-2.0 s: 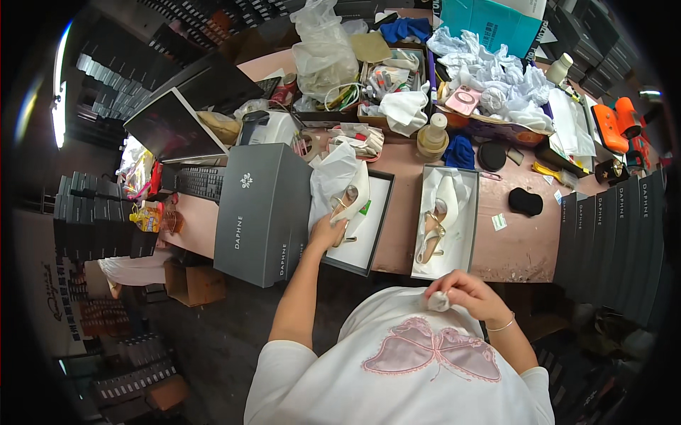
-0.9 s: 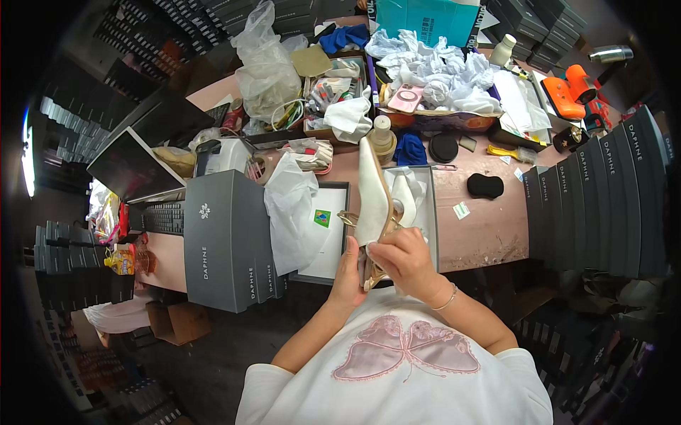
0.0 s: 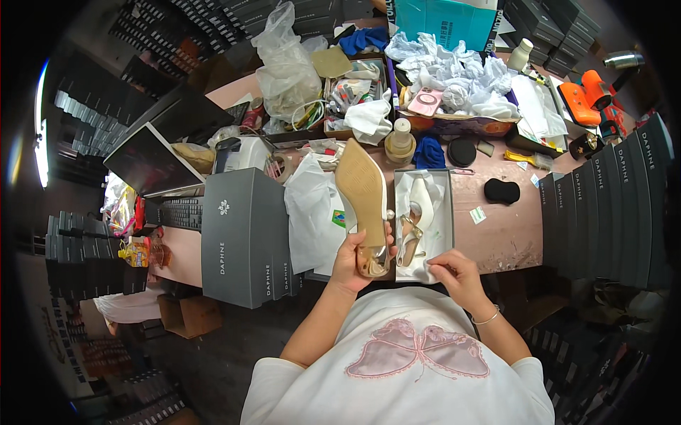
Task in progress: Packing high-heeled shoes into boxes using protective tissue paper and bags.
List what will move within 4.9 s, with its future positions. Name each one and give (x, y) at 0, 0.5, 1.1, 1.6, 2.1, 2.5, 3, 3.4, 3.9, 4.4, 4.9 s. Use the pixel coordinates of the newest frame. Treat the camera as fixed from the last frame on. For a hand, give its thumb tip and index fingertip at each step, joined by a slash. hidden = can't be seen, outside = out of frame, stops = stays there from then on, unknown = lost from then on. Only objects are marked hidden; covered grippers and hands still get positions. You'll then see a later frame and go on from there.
white slingback high-heeled shoe: (364, 204) (381, 216) (378, 215) (369, 211) (369, 220) (374, 218) (351, 220) (334, 220) (347, 221) (332, 219) (410, 232)
white slingback high-heeled shoe: (415, 218) (415, 218) (415, 218) (415, 218) (415, 218) (415, 218) (415, 218) (417, 216) (421, 220) (442, 222) (461, 237)
small white wiping cloth: (434, 270) (401, 268) (414, 243) (383, 291) (433, 252) (447, 261) (499, 197) (485, 194) stops
left hand: (361, 229)/(382, 224) (366, 241)/(387, 243) (365, 240)/(383, 243) (362, 220)/(379, 216) (373, 231)/(390, 226) (378, 238)/(392, 232) (360, 243)/(366, 240) (346, 248)/(336, 242) (341, 238)/(334, 236) (333, 240)/(332, 234) (400, 261)/(421, 256)
right hand: (429, 273)/(428, 268) (409, 269)/(407, 257) (389, 276)/(386, 267) (390, 298)/(387, 290) (398, 278)/(393, 268) (409, 269)/(404, 261) (469, 195)/(468, 179) (413, 237)/(436, 214) (421, 254)/(440, 222) (443, 256)/(449, 231) (469, 258)/(448, 245)

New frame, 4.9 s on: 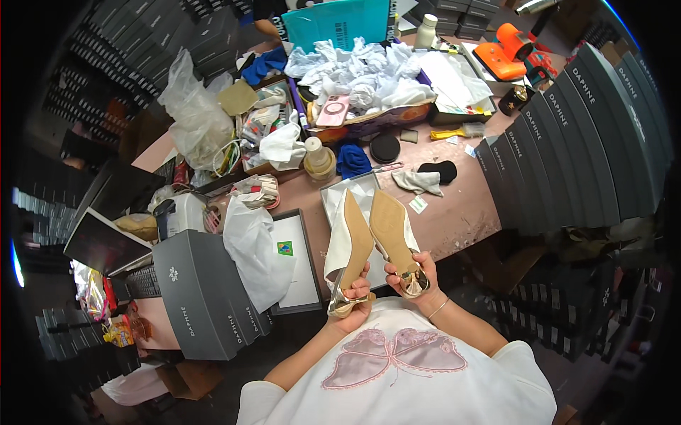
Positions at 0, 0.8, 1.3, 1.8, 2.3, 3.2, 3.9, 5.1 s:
white slingback high-heeled shoe: (349, 246) (424, 237) (442, 233) (349, 288) (327, 275) (286, 249) hidden hidden
white slingback high-heeled shoe: (396, 240) (425, 225) stops
white protective shoe bag: (356, 194) (356, 194) (385, 195) (329, 264) (342, 299) (310, 281) (461, 243) (365, 232)
left hand: (347, 277)/(367, 265) (381, 247)/(390, 220) (362, 214)/(362, 204) (329, 287)/(322, 266) (351, 321)/(369, 308) (315, 274)/(303, 261) (376, 241)/(359, 234) (371, 236)/(362, 231)
right hand: (416, 254)/(390, 248) (424, 268)/(424, 240) (469, 263)/(440, 247) (355, 306)/(351, 272) (365, 255)/(352, 246) (380, 288)/(359, 292) (453, 263)/(455, 242) (378, 261)/(375, 246)

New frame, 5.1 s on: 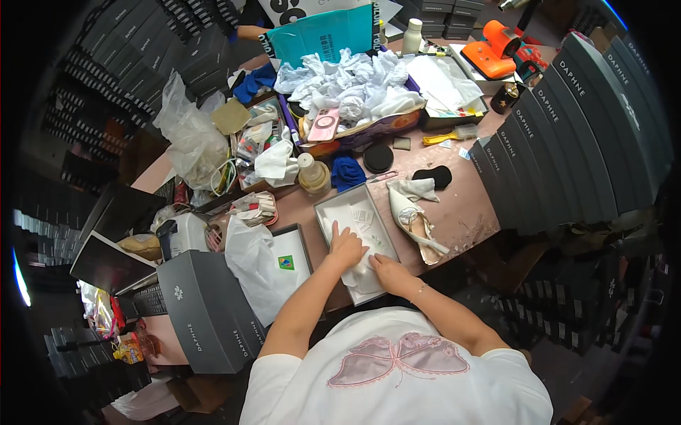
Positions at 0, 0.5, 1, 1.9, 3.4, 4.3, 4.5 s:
white slingback high-heeled shoe: (415, 224) (415, 213) (314, 272) (367, 245) hidden hidden hidden
white protective shoe bag: (359, 246) (310, 258) (310, 258) hidden hidden hidden hidden
white protective shoe bag: (259, 266) (264, 271) (264, 230) (360, 228) (363, 243) hidden hidden
gray Daphne shoebox lid: (288, 272) (288, 272) (288, 272) (288, 272) (289, 274) (352, 244) (353, 244)
left hand: (371, 246)/(363, 241) (248, 215)/(236, 210) (260, 268)/(254, 241) (388, 317)/(402, 289) (327, 284)/(315, 280) (337, 279)/(335, 270) (341, 284)/(341, 274)
right hand: (379, 270)/(375, 255) (429, 245)/(429, 218) (349, 278)/(323, 262) (360, 226)/(347, 216) (376, 251)/(378, 224) (375, 253)/(383, 241) (377, 255)/(384, 246)

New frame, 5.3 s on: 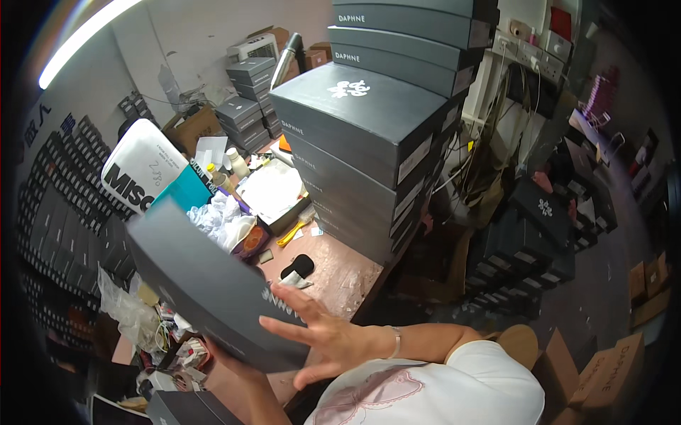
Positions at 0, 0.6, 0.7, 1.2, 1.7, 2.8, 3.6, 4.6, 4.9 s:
gray Daphne shoebox lid: (218, 278) (343, 48) hidden hidden hidden hidden hidden hidden hidden
gray Daphne shoebox: (208, 297) (342, 70) hidden hidden hidden hidden hidden hidden hidden
gray Daphne shoebox lid: (173, 409) (173, 409) (173, 409) (213, 415) (242, 361) (204, 406) stops
gray Daphne shoebox: (189, 409) (189, 409) (189, 409) (222, 416) (248, 363) (205, 371) stops
white protective shoe bag: hidden hidden hidden hidden hidden (279, 343) (249, 360) (232, 387) (247, 375)
left hand: (208, 334)/(222, 307) (192, 370)/(162, 354) (157, 409)/(136, 408) outside/(227, 419) (262, 370)/(267, 367) (292, 360)/(283, 350) (277, 377)/(270, 368) (240, 381)/(240, 365) (230, 382)/(243, 368)
right hand: (300, 379)/(269, 329) (443, 219)/(441, 203) (378, 289)/(373, 279) (262, 402)/(262, 393) (283, 334)/(290, 339) (279, 330)/(274, 329) (268, 348)/(267, 335) (236, 361)/(235, 365) (255, 341)/(257, 334)

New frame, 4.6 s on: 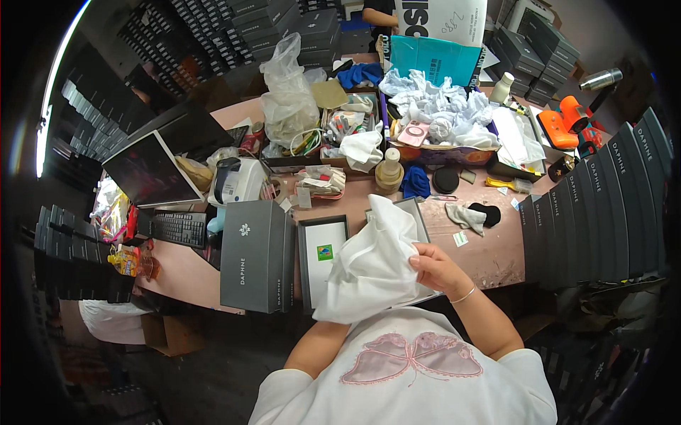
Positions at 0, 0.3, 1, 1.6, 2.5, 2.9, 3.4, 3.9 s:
white protective shoe bag: (372, 263) (382, 257) (373, 245) (351, 227) (312, 225) stops
white slingback high-heeled shoe: hidden hidden (386, 284) (407, 284) (385, 272) (375, 264) (377, 269) (372, 265)
crumpled tissue paper stuffing: hidden hidden hidden hidden (381, 257) (393, 256) (407, 254) (401, 217)
left hand: (383, 263)/(390, 246) (359, 250)/(378, 245) (347, 242)/(370, 236) (283, 197)/(301, 189) (377, 270)/(393, 271) (389, 291)/(372, 262) (365, 263)/(391, 269) (377, 277)/(385, 273)
right hand: (414, 249)/(404, 249) (424, 237)/(430, 234) (418, 266)/(421, 259) (413, 295)/(411, 263) (389, 268)/(384, 260) (374, 264)/(385, 260) (419, 250)/(418, 247) (382, 301)/(382, 294)

